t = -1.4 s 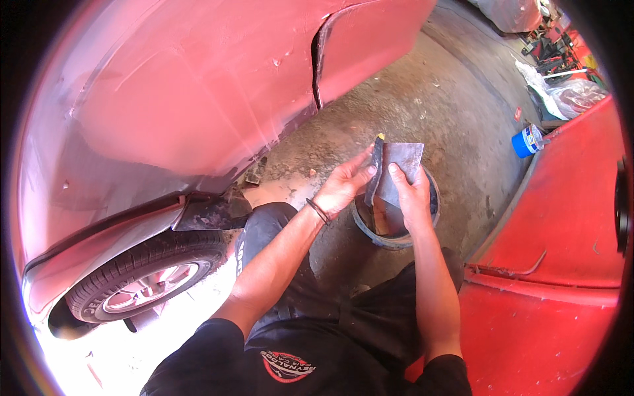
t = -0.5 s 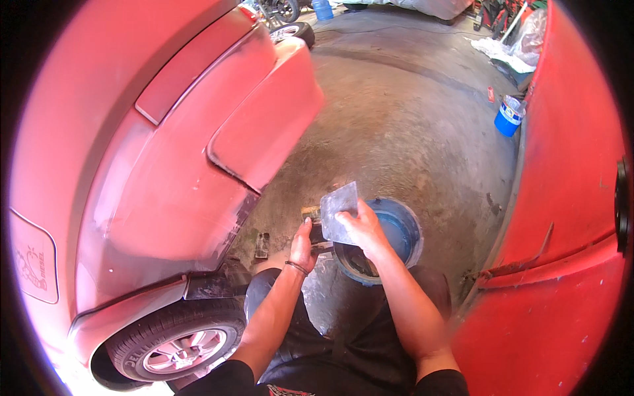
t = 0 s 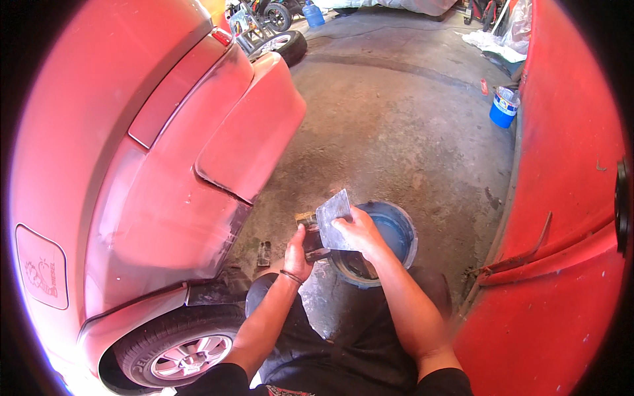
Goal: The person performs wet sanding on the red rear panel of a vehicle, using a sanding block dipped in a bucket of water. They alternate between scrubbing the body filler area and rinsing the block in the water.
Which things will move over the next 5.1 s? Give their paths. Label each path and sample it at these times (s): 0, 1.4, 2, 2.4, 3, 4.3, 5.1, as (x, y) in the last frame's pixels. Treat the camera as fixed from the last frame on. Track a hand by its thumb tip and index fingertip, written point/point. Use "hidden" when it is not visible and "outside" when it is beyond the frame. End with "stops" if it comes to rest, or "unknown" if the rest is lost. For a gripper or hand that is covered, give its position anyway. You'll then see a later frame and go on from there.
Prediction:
flat grey metal sanding plate: (335, 219) (326, 239) (301, 236) (330, 218) (328, 212) (290, 130) (300, 113)
dark sandpaper with yellow backing: (311, 235) (307, 236) (299, 237) (294, 238) (295, 225) (262, 128) (267, 117)
left hand: (301, 225)/(316, 225) (296, 229)/(316, 228) (299, 244)/(300, 236) (274, 226)/(295, 220) (270, 223)/(289, 214) (238, 135)/(248, 149) (241, 124)/(244, 148)
right hand: (334, 220)/(336, 215) (326, 238)/(320, 232) (304, 232)/(299, 227) (328, 217)/(326, 209) (327, 216)/(329, 198) (267, 110)/(266, 111) (277, 88)/(279, 90)

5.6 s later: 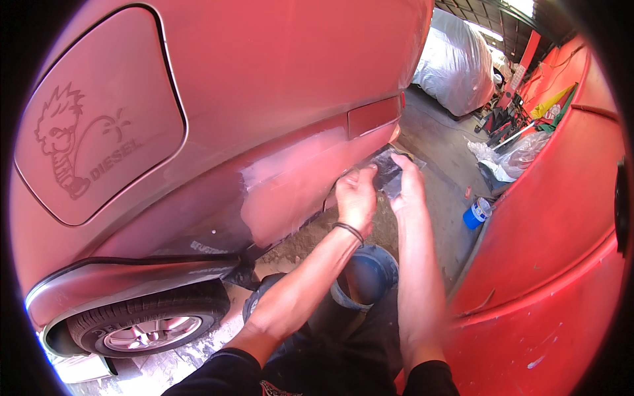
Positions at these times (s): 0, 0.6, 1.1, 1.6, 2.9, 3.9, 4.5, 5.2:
flat grey metal sanding plate: (399, 176) (410, 173) (402, 172) (403, 170) (397, 204) (371, 194) (372, 190) (442, 151)
dark sandpaper with yellow backing: (384, 169) (399, 168) (390, 165) (391, 164) (383, 189) (365, 179) (367, 176) (436, 148)
left hand: (370, 167)/(370, 184) (393, 162)/(389, 182) (382, 160)/(377, 175) (380, 158)/(378, 178) (376, 198)/(379, 215) (257, 175)/(282, 137) (263, 177)/(283, 137) (262, 177)/(286, 136)
right hand: (394, 153)/(388, 153) (408, 154)/(402, 153) (398, 152)/(393, 152) (396, 151)/(391, 150) (395, 193)/(389, 188) (381, 177)/(377, 168) (382, 174)/(378, 165) (442, 161)/(439, 148)

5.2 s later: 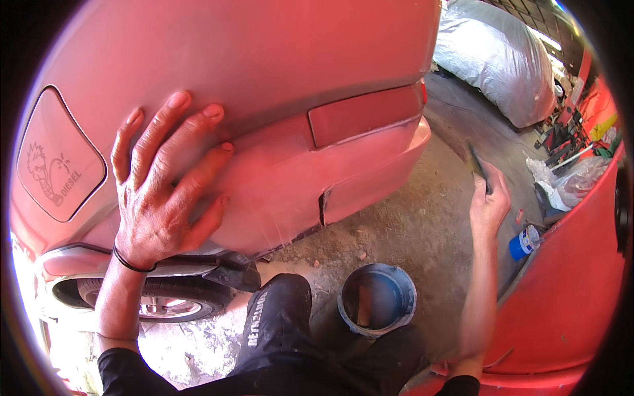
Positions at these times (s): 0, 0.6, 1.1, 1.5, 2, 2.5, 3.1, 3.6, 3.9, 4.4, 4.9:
flat grey metal sanding plate: (479, 166) (440, 152) (441, 157) (432, 171) (382, 227) (373, 273) (392, 263) (430, 212) (429, 182) (450, 164) (441, 164)
dark sandpaper with yellow backing: (473, 161) (424, 151) (425, 153) (416, 163) (355, 227) (354, 272) (369, 257) (416, 200) (413, 169) (433, 154) (425, 153)
left hand: (201, 192)/(216, 149) (200, 198)/(211, 162) (203, 206)/(203, 181) (208, 210)/(210, 182) (198, 202)/(194, 171) (210, 214)/(195, 201) (353, 269)/(361, 281) (239, 270)/(262, 232) (134, 267)/(152, 241) (185, 282)/(182, 257) (194, 278)/(185, 257)
right hand: (478, 180)/(475, 162) (422, 147)/(427, 148) (415, 151)/(428, 151) (410, 164)/(427, 164) (358, 227)/(379, 208) (360, 273)/(373, 265) (371, 305)/(381, 273) (420, 204)/(405, 205) (413, 167)/(399, 173) (432, 154)/(423, 160) (422, 152)/(416, 163)

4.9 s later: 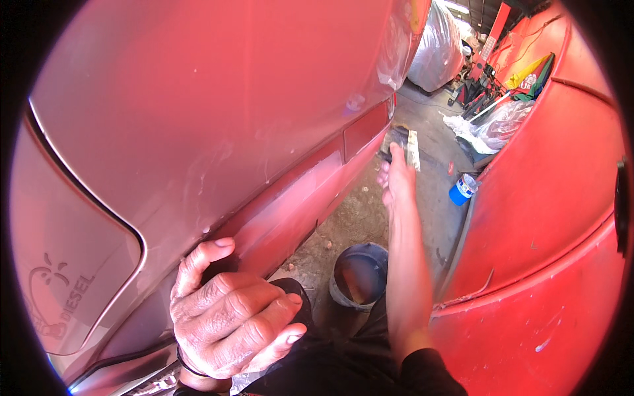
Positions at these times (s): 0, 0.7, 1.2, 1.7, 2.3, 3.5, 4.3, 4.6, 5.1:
flat grey metal sanding plate: (410, 149) (409, 151) (415, 139) (407, 141) (409, 130) (409, 165) (394, 216) (385, 204) (390, 195)
dark sandpaper with yellow backing: (395, 143) (392, 146) (398, 134) (389, 136) (389, 129) (391, 154) (377, 204) (366, 187) (372, 181)
left hand: (309, 319)/(291, 305) (319, 318)/(288, 298) (313, 310)/(283, 287) (311, 304)/(280, 283) (310, 307)/(276, 278) (330, 317)/(284, 283) (317, 301)/(302, 284) (335, 295)/(330, 280) (288, 375)/(265, 339)
right hand: (392, 143)/(389, 152) (393, 146)/(386, 153) (401, 135)/(394, 142) (390, 138)/(384, 145) (392, 132)/(389, 139) (387, 157)/(375, 160) (375, 208)/(357, 213) (369, 188)/(351, 190) (370, 180)/(359, 179)

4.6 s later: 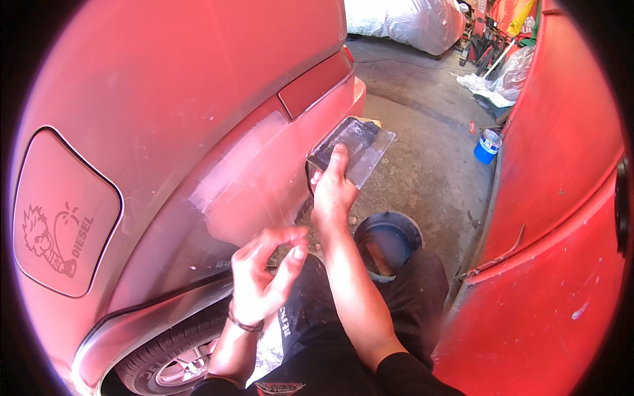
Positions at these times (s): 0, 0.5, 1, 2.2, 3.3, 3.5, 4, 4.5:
flat grey metal sanding plate: (367, 159) (367, 149) (372, 144) (383, 137) (365, 156) (386, 163) (377, 207) (347, 224)
dark sandpaper with yellow backing: (343, 147) (345, 138) (353, 132) (365, 125) (345, 144) (370, 147) (369, 208) (342, 225)
left hand: (303, 250)/(299, 236) (208, 304)/(210, 279) (208, 296)/(206, 275) (222, 309)/(217, 278) (193, 324)/(196, 293) (198, 304)/(201, 278) (338, 255)/(332, 245) (342, 211)/(346, 209)
right hand: (344, 146)/(330, 153) (341, 137)/(333, 140) (350, 129)/(335, 137) (358, 132)/(342, 139) (346, 142)/(335, 147) (366, 152)/(359, 152) (369, 223)/(372, 224) (347, 243)/(353, 228)

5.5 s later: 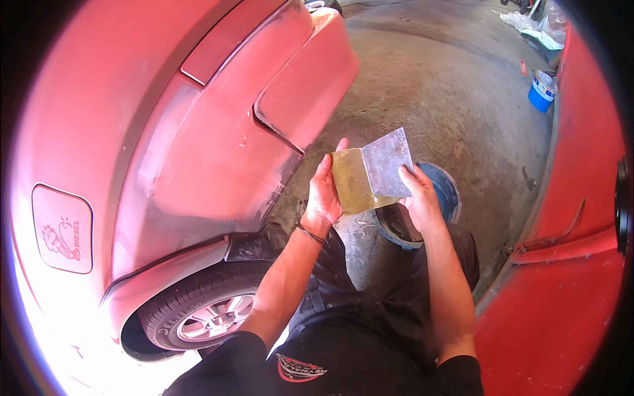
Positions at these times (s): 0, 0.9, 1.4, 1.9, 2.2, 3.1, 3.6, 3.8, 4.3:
flat grey metal sanding plate: (388, 164) (388, 162) (409, 170) (390, 175) (393, 171) (393, 179) (405, 161) (397, 160) (387, 74)
dark sandpaper with yellow backing: (354, 180) (356, 184) (354, 177) (364, 176) (366, 176) (369, 180) (382, 161) (376, 148) (353, 70)
left hand: (327, 155)/(347, 142) (338, 164)/(365, 167) (352, 168)/(359, 165) (361, 168)/(374, 167) (356, 166)/(372, 164) (367, 170)/(367, 176) (369, 156)/(379, 156) (361, 147)/(367, 144) (350, 81)/(356, 100)
right hand: (403, 168)/(394, 163) (400, 166)/(392, 163) (404, 167)/(406, 160) (385, 176)/(382, 171) (388, 174)/(386, 169) (383, 178)/(382, 166) (387, 156)/(384, 147) (379, 148)/(373, 137) (384, 58)/(366, 62)

